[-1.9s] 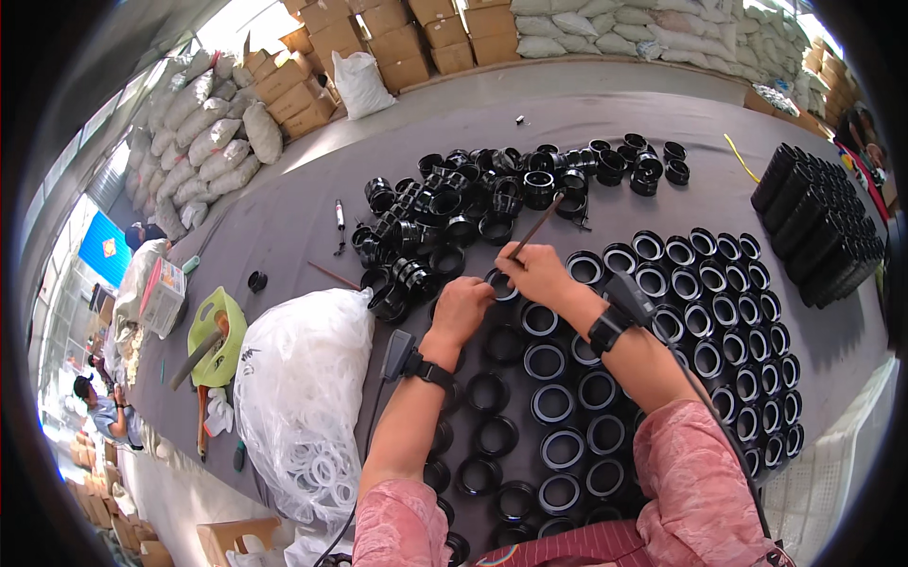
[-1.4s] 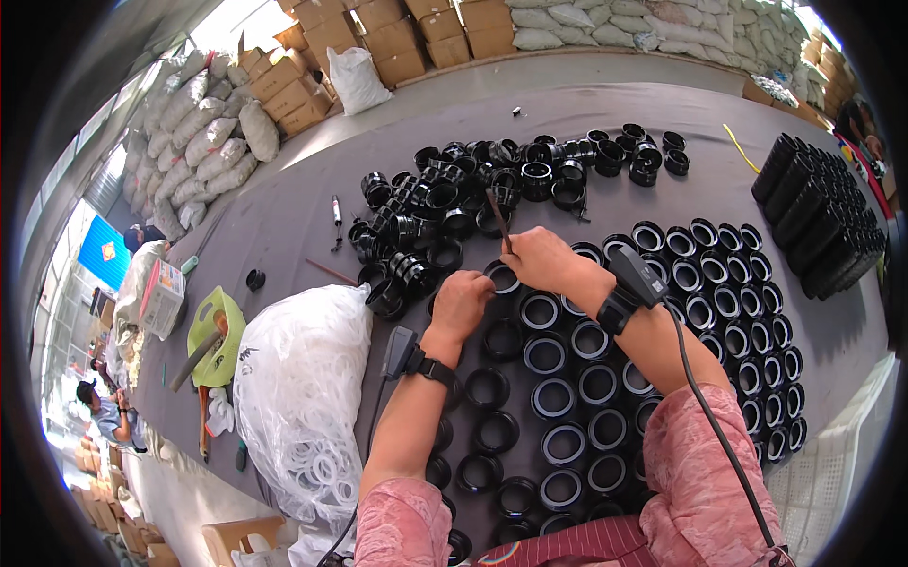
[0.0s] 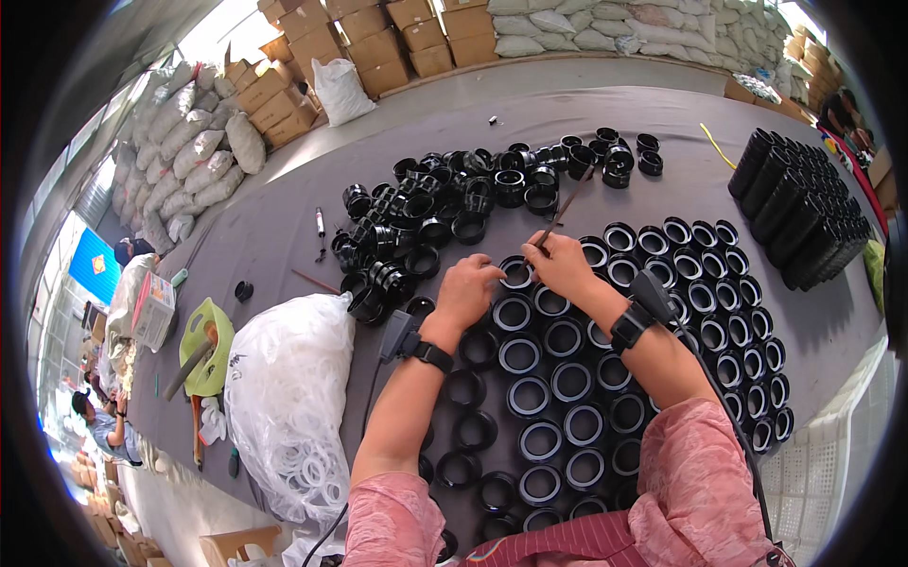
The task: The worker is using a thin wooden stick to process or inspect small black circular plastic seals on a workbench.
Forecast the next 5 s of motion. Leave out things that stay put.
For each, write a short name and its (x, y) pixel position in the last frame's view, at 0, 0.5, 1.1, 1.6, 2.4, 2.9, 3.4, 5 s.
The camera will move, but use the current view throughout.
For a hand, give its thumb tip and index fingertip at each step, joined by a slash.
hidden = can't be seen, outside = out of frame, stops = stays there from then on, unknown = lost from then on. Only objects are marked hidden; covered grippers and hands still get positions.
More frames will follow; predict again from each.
thin wooden stick: (563, 210) (549, 204) (552, 210) (596, 215) (592, 221) (574, 220) (630, 200) (552, 265)
black plastic ring: hidden hidden hidden hidden hidden hidden (580, 292) (507, 310)
left hand: (491, 285)/(501, 277) (498, 287)/(503, 282) (502, 286)/(504, 283) (486, 260)/(482, 253) (533, 277)/(537, 270) (532, 276)/(535, 273) (533, 252)/(530, 258) (492, 333)/(495, 326)
right hand: (525, 247)/(527, 252) (522, 250)/(525, 256) (520, 247)/(522, 251) (556, 239)/(556, 245) (558, 246)/(560, 249) (549, 238)/(552, 239) (595, 212)/(593, 218) (516, 301)/(518, 302)

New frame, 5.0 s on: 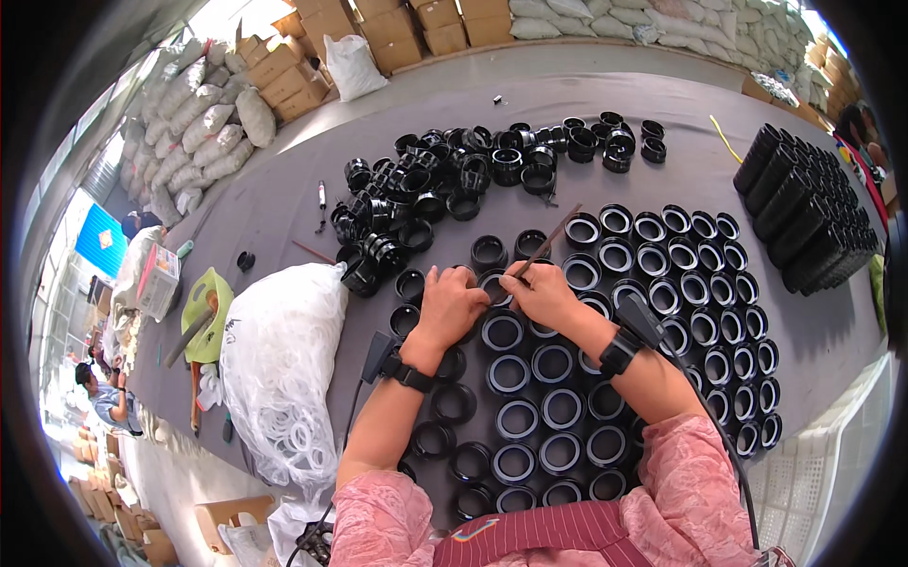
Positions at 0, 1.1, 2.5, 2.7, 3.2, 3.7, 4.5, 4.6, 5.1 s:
thin wooden stick: (543, 245) (580, 225) (564, 231) (562, 238) (706, 265) (654, 256) (543, 275) (537, 270) (539, 293)
black plastic ring: (497, 288) (500, 286) (446, 265) stops
black plastic ring: hidden (540, 279) (540, 278) (537, 280) (538, 271) (479, 288) stops
black plastic ring: hidden hidden hidden hidden hidden (548, 324) (502, 329) stops
left hand: (481, 310)/(484, 302) (486, 294)/(486, 288) (515, 296)/(520, 289) (515, 296)/(517, 290) (512, 254)/(509, 261) (501, 267)/(497, 268) (490, 350)/(491, 342) stops
right hand: (505, 278)/(507, 280) (534, 241)/(531, 249) (541, 253)/(544, 254) (530, 262)/(533, 263) (654, 273)/(646, 278) (604, 275)/(600, 278) (514, 318)/(517, 319) (515, 310)/(518, 310) (500, 317)/(502, 319)

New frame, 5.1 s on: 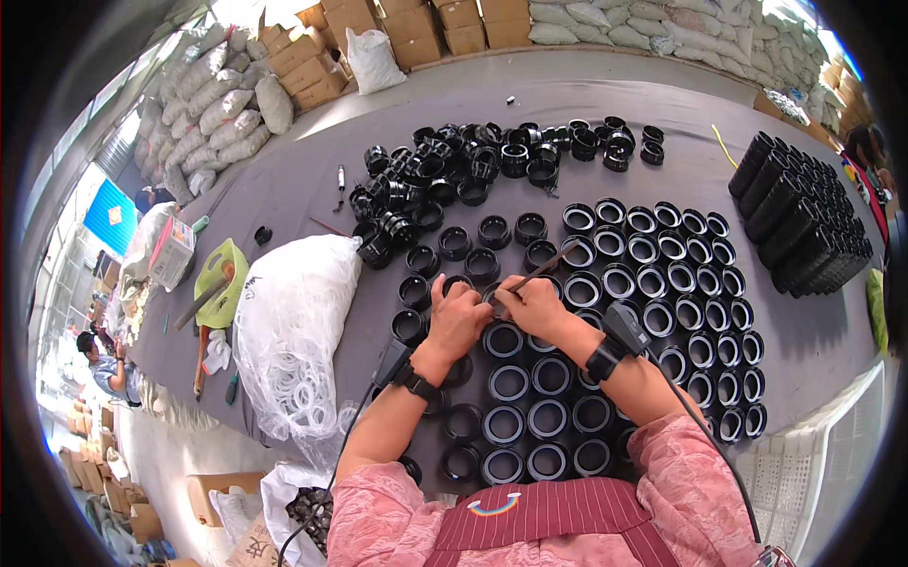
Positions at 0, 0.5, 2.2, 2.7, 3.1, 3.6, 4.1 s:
thin wooden stick: (536, 272) (621, 260) (651, 258) (641, 285) (582, 308) (558, 316) (558, 316)
black plastic ring: hidden hidden hidden (545, 335) (503, 339) stops
left hand: (488, 319)/(488, 315) (469, 286)/(465, 291) (522, 290)/(518, 290) (511, 280)/(501, 279) (483, 352)/(486, 341) (489, 355)/(493, 346) (487, 358)/(490, 350)
right hand: (500, 291)/(501, 294) (578, 271)/(573, 275) (602, 263)/(594, 270) (597, 298)/(590, 303) (527, 330)/(525, 330) (517, 331)/(518, 332) (513, 341)/(516, 341)

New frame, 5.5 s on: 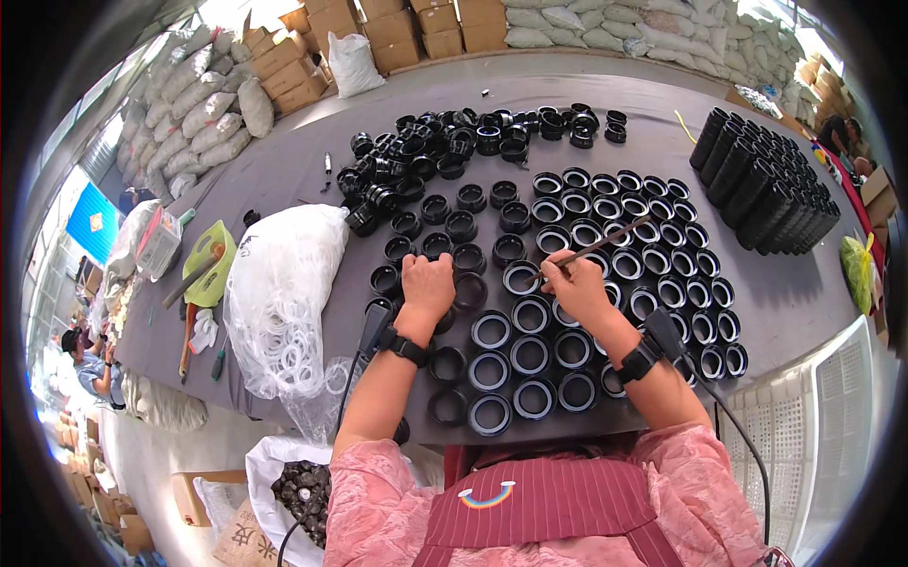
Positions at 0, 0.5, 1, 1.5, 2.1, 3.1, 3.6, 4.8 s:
thin wooden stick: (593, 247) (567, 252) (553, 236) (619, 241) (591, 306) (575, 323) (590, 331) (589, 349)
black plastic ring: hidden hidden hidden (489, 332) (491, 328) (427, 308) stops
black plastic ring: hidden hidden hidden hidden hidden (371, 349) (371, 349) (367, 370)
left hand: (448, 271)/(444, 272) (505, 298)/(507, 293) (505, 297)/(509, 294) (506, 280)/(505, 281) (480, 311)/(483, 307) (450, 371)/(457, 344) (463, 370)/(462, 342) (360, 348)/(335, 328)
right hand: (545, 264)/(544, 266) (528, 273)/(530, 277) (527, 257)/(531, 258) (575, 245)/(571, 247) (536, 316)/(535, 315) (521, 337)/(518, 338) (536, 346)/(532, 347) (538, 367)/(533, 366)

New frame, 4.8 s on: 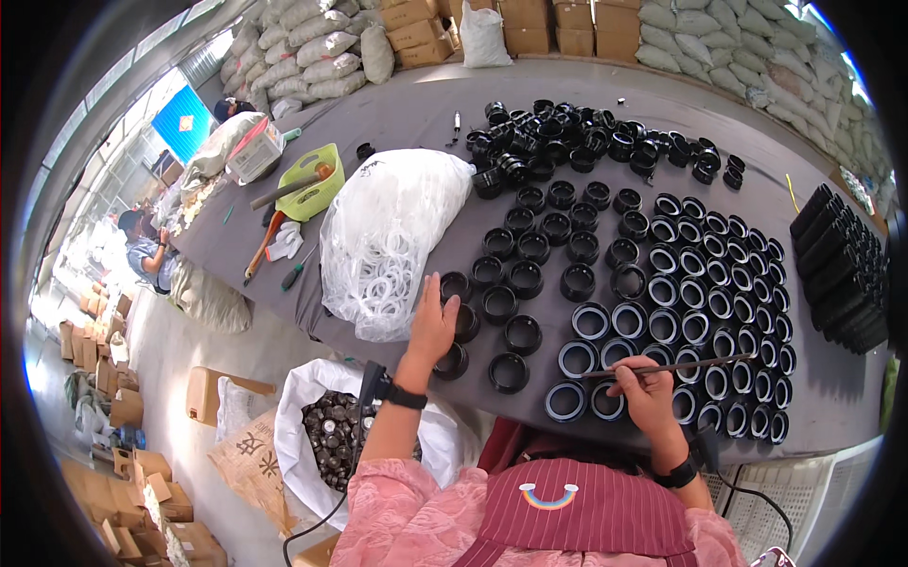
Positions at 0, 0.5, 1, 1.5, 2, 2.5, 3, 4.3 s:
thin wooden stick: (670, 367) (665, 366) (686, 376) (698, 381) (695, 388) (695, 391) stops
black plastic ring: (522, 335) (522, 335) (522, 335) (522, 335) (513, 342) (525, 310) (539, 280) hidden
left hand: (455, 301)/(436, 275) (483, 306)/(464, 274) (507, 235)/(494, 226) (537, 296)/(539, 255) (517, 392)/(537, 362) (531, 345)/(529, 315) (555, 315)/(556, 290) (600, 285)/(619, 275)
right hand: (621, 370)/(616, 368) (613, 369)/(609, 367) (638, 375)/(633, 371) (653, 376)/(647, 372) (650, 385)/(645, 381) stops

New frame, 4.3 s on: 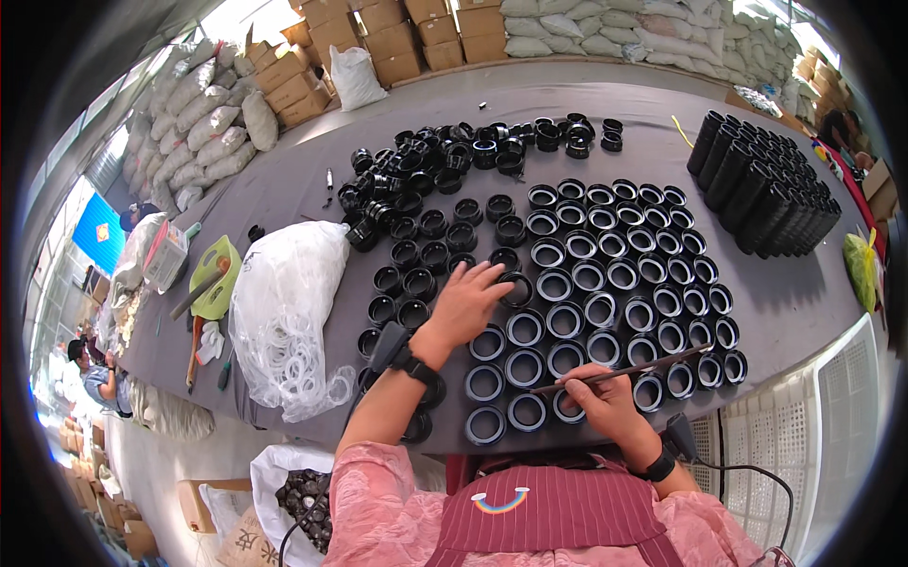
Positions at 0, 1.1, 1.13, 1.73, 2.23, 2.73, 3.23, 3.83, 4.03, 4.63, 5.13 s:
thin wooden stick: (624, 371) (552, 326) (548, 326) (542, 318) (606, 297) (592, 316) (582, 315) (572, 282) (573, 310) (654, 317) (563, 370)
black plastic ring: (525, 329) (486, 343) (486, 342) (490, 342) (488, 337) hidden hidden hidden hidden hidden hidden
black plastic ring: hidden (527, 332) (527, 332) (527, 332) (527, 332) (526, 332) (526, 332) (527, 332) (524, 332) (517, 328) (505, 329)
black plastic ring: hidden hidden hidden hidden (525, 375) (525, 375) (525, 375) (525, 375) (525, 375) (525, 375) (482, 380)
left hand: (490, 301)/(506, 285) (468, 364)/(474, 353) (469, 363)/(475, 353) (474, 363)/(477, 355) (470, 344)/(470, 342) (497, 337)/(498, 329) (510, 352)/(513, 344) (512, 353)/(515, 344) (513, 351)/(515, 344) (500, 304)/(495, 305) (468, 399)/(473, 386)
right hand: (568, 384)/(564, 380) (503, 346)/(503, 346) (501, 346)/(502, 346) (494, 329)/(492, 328) (550, 300)/(546, 301) (544, 330)/(543, 332) (541, 330)/(541, 333) (545, 313)/(548, 313) (534, 318)/(533, 317) (603, 311)/(598, 311) (508, 385)/(507, 384)

